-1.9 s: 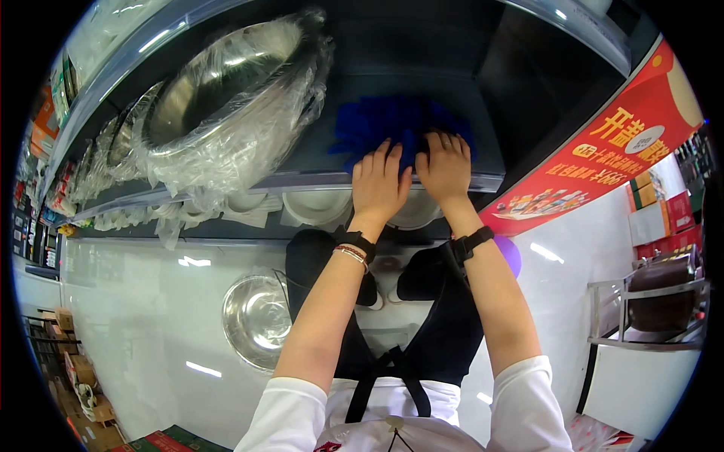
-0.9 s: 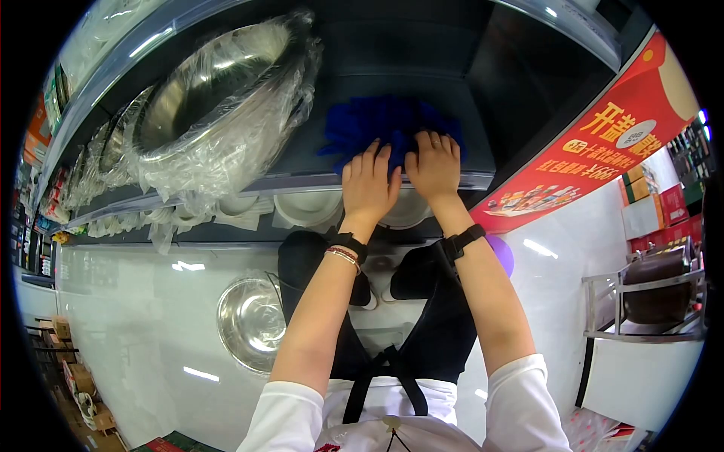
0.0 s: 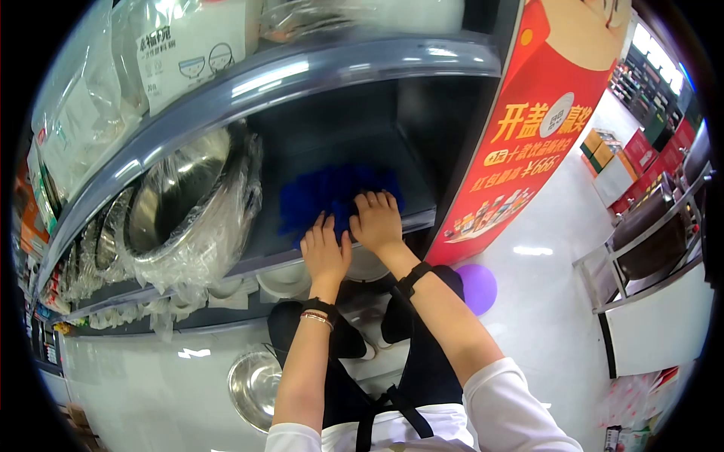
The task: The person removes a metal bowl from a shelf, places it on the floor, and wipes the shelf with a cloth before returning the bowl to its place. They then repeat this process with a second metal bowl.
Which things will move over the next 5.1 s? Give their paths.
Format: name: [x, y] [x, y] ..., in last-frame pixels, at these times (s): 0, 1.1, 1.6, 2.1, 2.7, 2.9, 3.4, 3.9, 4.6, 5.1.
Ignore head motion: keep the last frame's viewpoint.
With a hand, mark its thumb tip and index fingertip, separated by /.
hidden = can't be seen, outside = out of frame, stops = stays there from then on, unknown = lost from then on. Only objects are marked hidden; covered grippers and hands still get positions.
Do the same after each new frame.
blue cloth: [337, 194] [340, 192] [332, 172] [332, 182] [386, 245] [412, 326] [309, 354] [120, 294] [159, 287] [159, 287]
left hand: [344, 230]/[331, 212] [345, 219]/[328, 205] [339, 193]/[314, 179] [336, 215]/[324, 196] [390, 323]/[393, 265] [383, 371]/[364, 308] [309, 369]/[265, 339] [126, 290]/[116, 287] [197, 447]/[193, 435] outside
right hand: [356, 211]/[361, 197] [355, 211]/[369, 177] [345, 184]/[360, 156] [357, 190]/[358, 167] [428, 243]/[380, 224] [419, 320]/[393, 302] [363, 353]/[355, 324] [355, 340]/[349, 323] [346, 345]/[339, 338] [326, 356]/[320, 349]

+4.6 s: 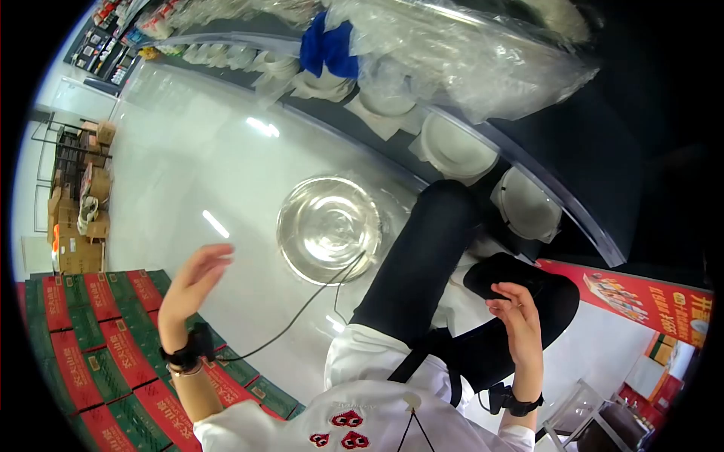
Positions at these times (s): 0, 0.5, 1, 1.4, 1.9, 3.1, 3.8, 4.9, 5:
plastic-wrapped steel bowl: [329, 229] [329, 229] [330, 228] [331, 229] [330, 230] [330, 228] [312, 215] [500, 285] [537, 295]
left hand: [221, 268]/[228, 247] [240, 284]/[235, 278] [324, 270]/[326, 274] [320, 272]/[322, 278] [317, 273]/[316, 274] [319, 271]/[323, 277] [276, 252]/[276, 255] [308, 333]/[315, 291] [350, 339]/[368, 299]
right hand: [507, 300]/[502, 283] [483, 292]/[478, 277] [489, 299]/[483, 286] [488, 299]/[483, 281] [490, 299]/[485, 283] [482, 281]/[471, 271] [477, 279]/[466, 268] [555, 355]/[573, 352] [578, 366]/[593, 362]

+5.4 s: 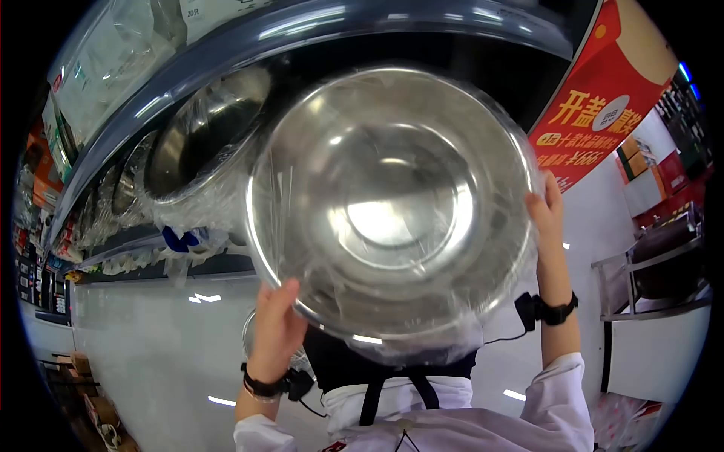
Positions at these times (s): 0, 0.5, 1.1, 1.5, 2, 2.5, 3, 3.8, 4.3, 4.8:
plastic-wrapped steel bowl: [393, 209] [401, 139] [402, 127] [398, 132] stops
plastic-wrapped steel bowl: [255, 339] [255, 339] [255, 339] [255, 339] [255, 339] [255, 339] [251, 340] [250, 339] [253, 336] [210, 338]
left hand: [287, 276]/[305, 259] [289, 154]/[303, 151] [319, 138]/[327, 135] [322, 139]/[333, 139] [293, 197]/[304, 195] [301, 383]/[307, 385] [306, 372]/[318, 372] [302, 374]/[307, 374] [308, 375]/[312, 375] [262, 394]/[258, 391]
right hand: [526, 191]/[524, 171] [523, 130]/[524, 120] [483, 131]/[499, 110] [482, 135]/[495, 116] [515, 177]/[514, 161] [476, 235]/[473, 221] [440, 248]/[438, 231] [431, 252]/[430, 238] [434, 258]/[432, 244] [347, 296]/[341, 283]

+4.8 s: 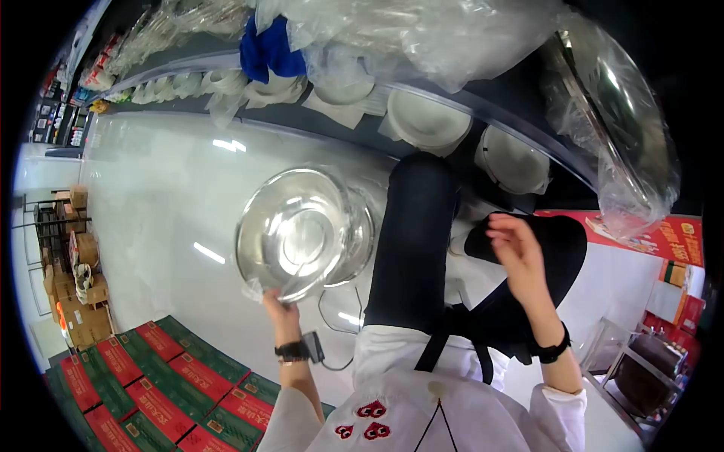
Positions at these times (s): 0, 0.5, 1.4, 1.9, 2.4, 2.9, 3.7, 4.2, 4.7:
plastic-wrapped steel bowl: [294, 234] [333, 272] [633, 211] [626, 103] [619, 94] [620, 109] [621, 117] [622, 109] [622, 109]
plastic-wrapped steel bowl: [355, 232] [355, 232] [355, 232] [355, 232] [355, 232] [355, 232] [355, 232] [355, 232] [312, 237]
left hand: [280, 288]/[276, 283] [236, 363]/[225, 334] [657, 165]/[616, 122] unknown
right hand: [496, 240]/[495, 222] [462, 254]/[480, 236] unknown

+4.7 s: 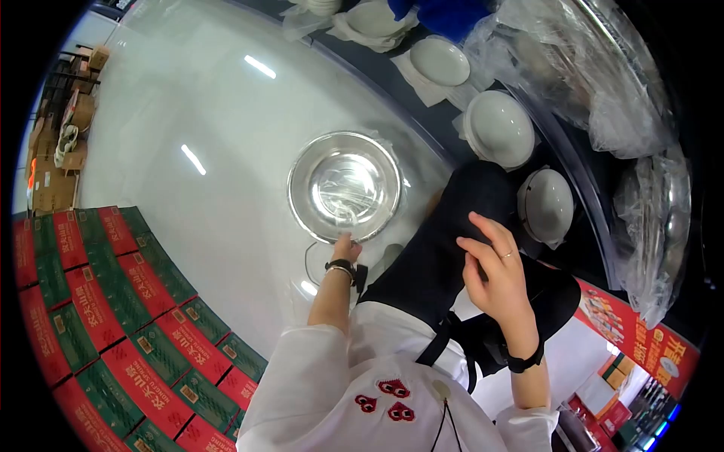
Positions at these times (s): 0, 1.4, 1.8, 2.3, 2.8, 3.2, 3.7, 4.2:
plastic-wrapped steel bowl: [344, 188] [341, 176] [332, 204] [554, 318] [649, 374] [654, 374] [663, 274] [669, 235]
left hand: [357, 238]/[351, 233] [299, 195]/[299, 198] [233, 241]/[236, 239] [235, 357]/[208, 319] outside/[426, 401] unknown
right hand: [474, 254]/[467, 241] [488, 255]/[489, 244] [449, 244]/[455, 216] [522, 289]/[506, 242] [651, 390]/[658, 338] unknown

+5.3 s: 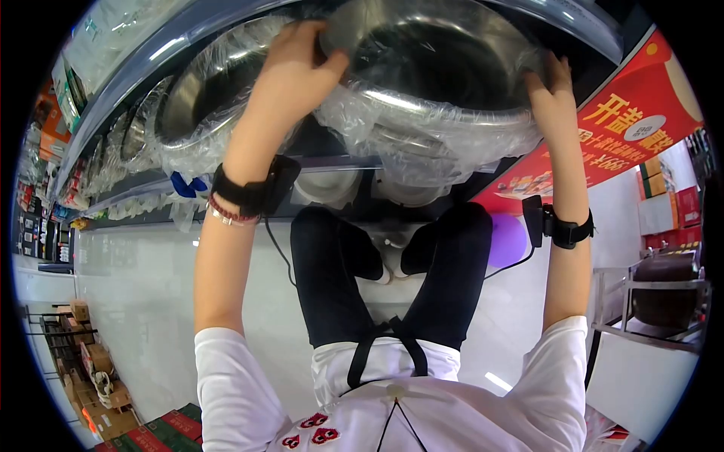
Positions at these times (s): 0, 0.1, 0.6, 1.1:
left hand: [345, 49]/[323, 21] [354, 52]/[335, 20] [350, 54]/[336, 30] [348, 50]/[341, 30]
right hand: [528, 66]/[550, 49] [524, 68]/[546, 46] [519, 82]/[523, 73] [518, 90]/[524, 81]

